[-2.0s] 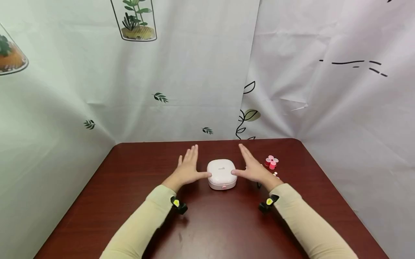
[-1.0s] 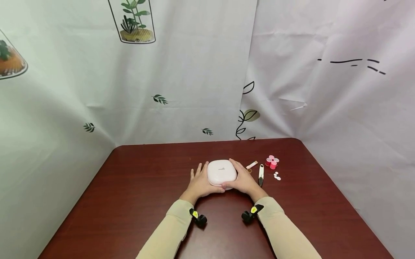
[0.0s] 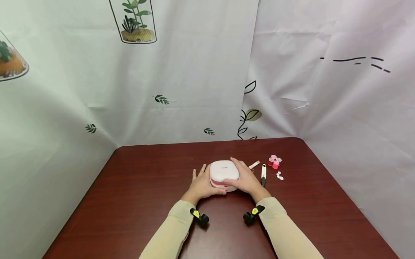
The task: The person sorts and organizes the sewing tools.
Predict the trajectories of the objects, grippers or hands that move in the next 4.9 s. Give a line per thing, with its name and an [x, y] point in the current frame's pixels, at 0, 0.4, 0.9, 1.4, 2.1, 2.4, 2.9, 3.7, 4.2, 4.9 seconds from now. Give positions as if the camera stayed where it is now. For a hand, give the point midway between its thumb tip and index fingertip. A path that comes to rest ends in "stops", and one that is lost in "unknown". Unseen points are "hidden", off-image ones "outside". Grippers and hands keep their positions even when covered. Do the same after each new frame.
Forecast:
pale pink sewing box with hinged lid: [224, 174] [224, 175] [224, 173] [224, 168] [223, 165] stops
pink ridged insert tray: hidden [224, 176] [224, 176] [224, 176] [224, 176] [224, 176] [224, 176] [221, 175] [221, 174] [234, 163]
right hand: [224, 170] [223, 163] [226, 143] [227, 134] [228, 132] [228, 131] [226, 131] [222, 176] [223, 175] [237, 162]

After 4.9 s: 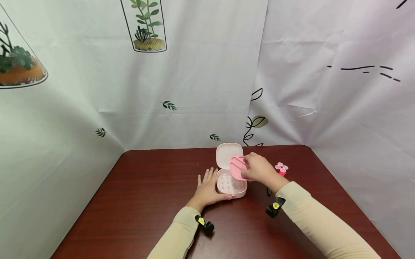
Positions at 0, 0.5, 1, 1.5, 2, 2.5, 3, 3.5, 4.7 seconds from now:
pink ridged insert tray: [241, 168] [265, 161] [293, 159] [301, 165] [302, 177] [301, 179] [303, 180] stops
right hand: [243, 168] [268, 161] [295, 160] [304, 165] [306, 178] [304, 180] [302, 173] [283, 163] [276, 162]

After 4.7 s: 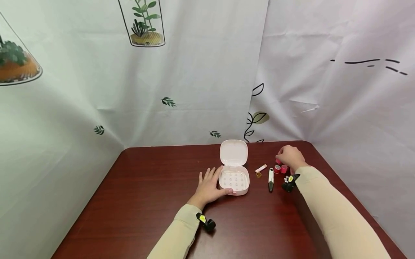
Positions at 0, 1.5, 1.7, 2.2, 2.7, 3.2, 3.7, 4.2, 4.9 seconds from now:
pink thread spool: [279, 160] [238, 169] [234, 172] [231, 178] stops
right hand: [277, 158] [235, 167] [231, 170] [227, 176] [227, 178] [235, 162] [266, 157] [276, 168] [276, 165]

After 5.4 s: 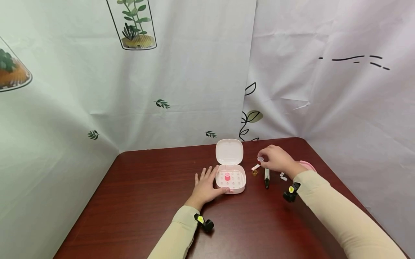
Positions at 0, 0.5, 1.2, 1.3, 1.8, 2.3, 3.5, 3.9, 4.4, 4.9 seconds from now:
red thread spool: [261, 160] [246, 165] [231, 178] [231, 179] [228, 181] stops
right hand: [260, 162] [244, 167] [230, 179] [228, 180] [226, 183] [226, 184] [249, 163] [270, 157] [279, 160] [280, 162]

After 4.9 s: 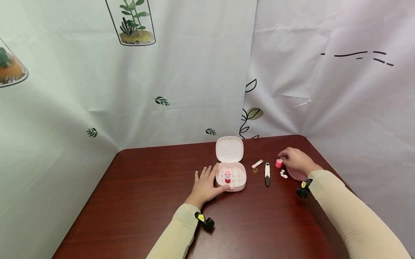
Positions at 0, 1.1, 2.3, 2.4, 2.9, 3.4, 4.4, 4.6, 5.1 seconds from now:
red thread spool: [283, 160] [257, 158] [235, 173] stops
right hand: [281, 160] [256, 156] [231, 172] [230, 173] [229, 174] [230, 175] [271, 155] [275, 158] [277, 163]

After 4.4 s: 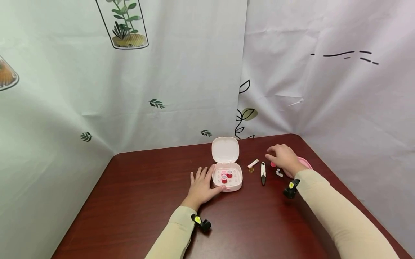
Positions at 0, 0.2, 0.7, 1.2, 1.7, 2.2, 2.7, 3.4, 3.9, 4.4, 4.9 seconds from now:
pink thread spool: [273, 164] [273, 164] [274, 162] [267, 156] [250, 159] [239, 166] [233, 174] [231, 178] stops
right hand: [266, 155] [270, 157] [272, 162] [265, 154] [247, 158] [236, 166] [229, 175] [226, 180] [227, 180] [234, 171] [274, 160]

